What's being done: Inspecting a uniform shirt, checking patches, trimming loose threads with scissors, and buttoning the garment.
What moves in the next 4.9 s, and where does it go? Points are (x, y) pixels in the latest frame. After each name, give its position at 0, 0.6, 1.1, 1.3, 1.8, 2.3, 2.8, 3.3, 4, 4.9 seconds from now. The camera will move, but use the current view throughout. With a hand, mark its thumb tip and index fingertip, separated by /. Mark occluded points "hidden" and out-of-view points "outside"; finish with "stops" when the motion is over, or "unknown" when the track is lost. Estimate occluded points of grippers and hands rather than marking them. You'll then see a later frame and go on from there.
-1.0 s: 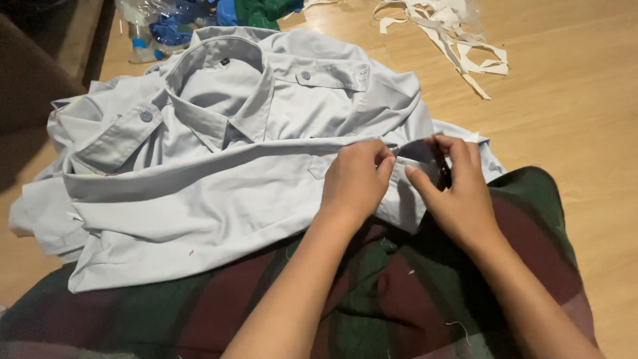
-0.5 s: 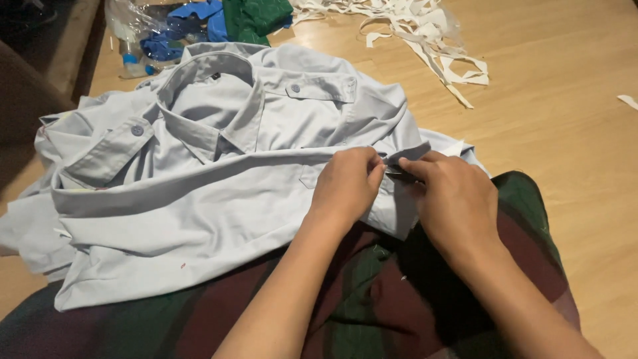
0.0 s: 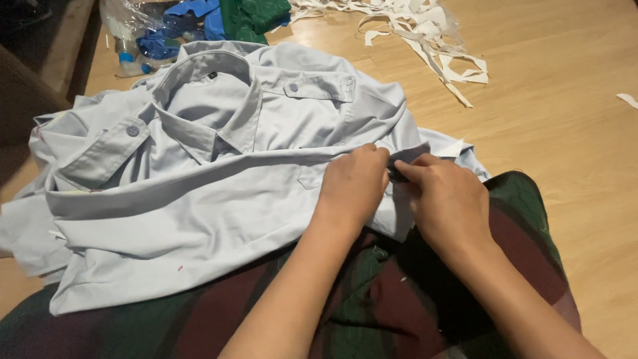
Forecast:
black thread snips: (399, 175) (431, 174) (459, 174) (464, 172) (456, 175) (460, 179) (437, 185) (419, 192) (409, 188) (419, 186)
left hand: (380, 166)/(379, 169) (380, 166)/(383, 169) (367, 182)/(358, 191) (383, 225)/(381, 219) (399, 192)/(395, 174) (389, 186)/(390, 188) (384, 174)/(385, 184) (383, 171)/(386, 181) (383, 174)/(385, 184) (390, 174)/(392, 172)
right hand: (418, 187)/(398, 172) (417, 199)/(401, 185) (436, 167)/(448, 158) (431, 178)/(438, 177) (429, 158)/(428, 163) (412, 184)/(422, 160) (407, 180)/(425, 153) (402, 197)/(403, 167) (398, 198)/(403, 170) (402, 194)/(413, 166)

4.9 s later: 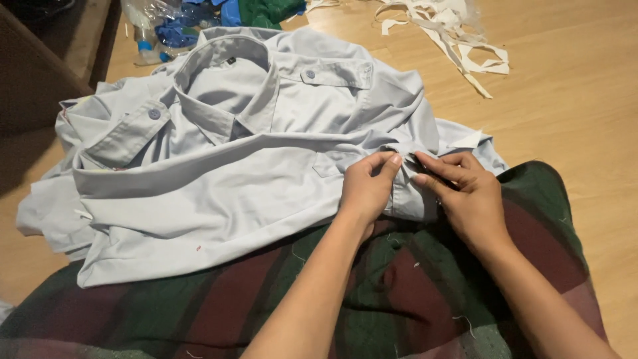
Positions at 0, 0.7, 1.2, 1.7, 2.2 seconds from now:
black thread snips: (431, 172) (438, 171) (437, 170) (451, 186) (423, 208)
left hand: (401, 160)/(403, 158) (401, 159)/(402, 158) (406, 162)/(405, 162) (379, 167)/(383, 165) (373, 203)/(370, 196)
right hand: (413, 179)/(425, 151) (420, 178)/(434, 149) (419, 178)/(428, 153) (411, 184)/(430, 154) (429, 149)/(439, 177)

